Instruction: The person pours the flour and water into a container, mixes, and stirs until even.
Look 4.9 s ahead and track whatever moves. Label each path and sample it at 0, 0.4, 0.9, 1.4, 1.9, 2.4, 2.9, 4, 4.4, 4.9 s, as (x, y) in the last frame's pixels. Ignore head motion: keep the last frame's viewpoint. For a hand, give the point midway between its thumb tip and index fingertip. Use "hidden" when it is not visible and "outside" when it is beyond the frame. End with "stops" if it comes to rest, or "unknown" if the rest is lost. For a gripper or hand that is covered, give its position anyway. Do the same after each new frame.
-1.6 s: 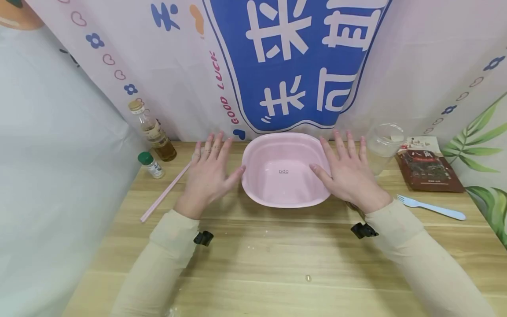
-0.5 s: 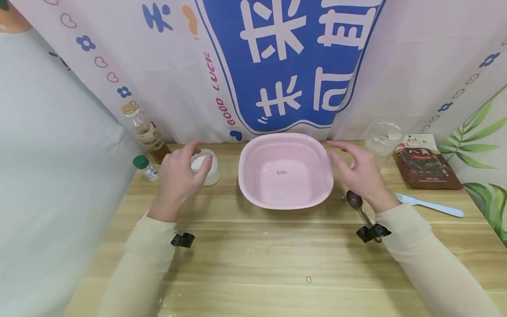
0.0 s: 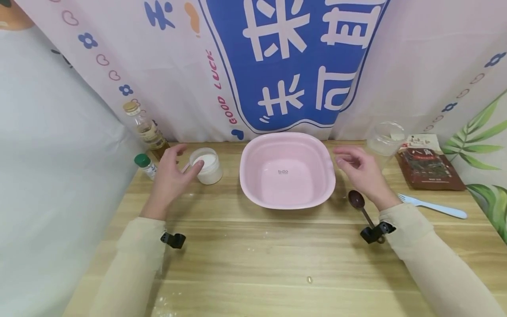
small clear jar of flour: (207, 166) (207, 166) (206, 165) (206, 165) (207, 165) (209, 160) (218, 153) (249, 147) (256, 148) (261, 150)
left hand: (188, 154) (191, 160) (195, 162) (199, 163) (200, 162) (203, 159) (211, 154) (241, 150) (247, 151) (253, 153)
right hand: (327, 155) (325, 160) (323, 163) stops

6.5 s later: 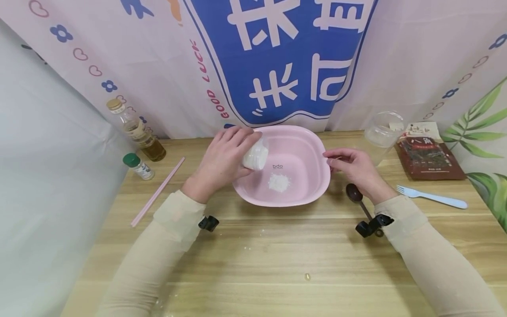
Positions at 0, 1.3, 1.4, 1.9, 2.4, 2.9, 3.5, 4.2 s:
small clear jar of flour: (254, 153) (253, 152) (252, 150) (232, 142) (216, 146) (201, 152) (195, 162) (195, 165)
left hand: (252, 155) (249, 152) (247, 150) (230, 143) (211, 142) (193, 149) (189, 159) (187, 162)

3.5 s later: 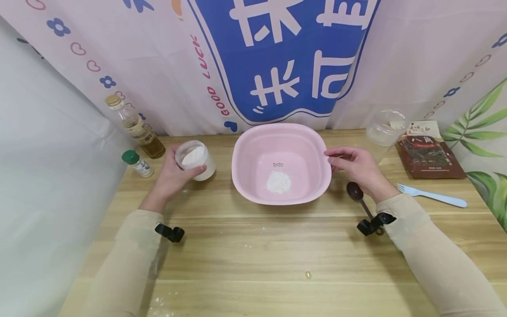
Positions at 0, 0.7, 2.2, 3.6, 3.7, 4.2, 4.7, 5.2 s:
left hand: (188, 157) (187, 159) (210, 155) (234, 164) stops
right hand: (319, 157) (317, 157) (324, 162) (356, 166) (363, 166) (388, 161) (384, 145) (369, 137)

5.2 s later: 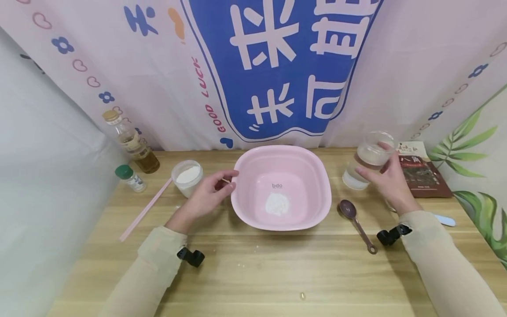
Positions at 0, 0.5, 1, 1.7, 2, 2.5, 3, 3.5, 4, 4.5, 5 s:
clear plastic water cup: (370, 160) (370, 161) (367, 162) (363, 162) (359, 165) (348, 171) (338, 171) (333, 176) (330, 177) stops
right hand: (361, 154) (358, 153) (356, 154) (347, 157) (342, 161) (334, 166) (326, 174) (322, 178) stops

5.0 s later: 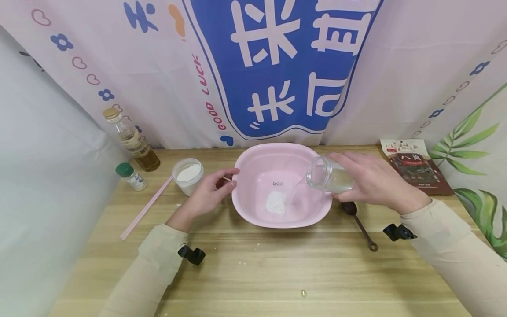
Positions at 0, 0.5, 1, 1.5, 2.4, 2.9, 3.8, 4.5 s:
clear plastic water cup: (330, 175) (331, 175) (331, 175) (331, 175) (331, 175) (331, 175) (330, 172) (349, 160)
right hand: (322, 176) (324, 176) (324, 174) (324, 176) (323, 175) (322, 175) (320, 171) (333, 154)

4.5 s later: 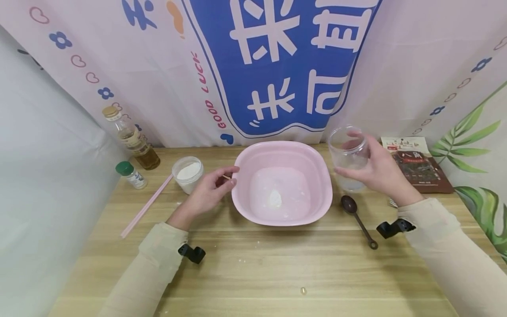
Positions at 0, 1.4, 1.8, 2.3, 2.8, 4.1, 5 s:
clear plastic water cup: (349, 158) (377, 154) stops
dark brown spoon: (356, 217) (356, 217) (356, 217) (356, 217) (356, 217) (356, 209) (309, 184)
right hand: (333, 152) (367, 144) (370, 150) (391, 161) (366, 202) (360, 230) (325, 192)

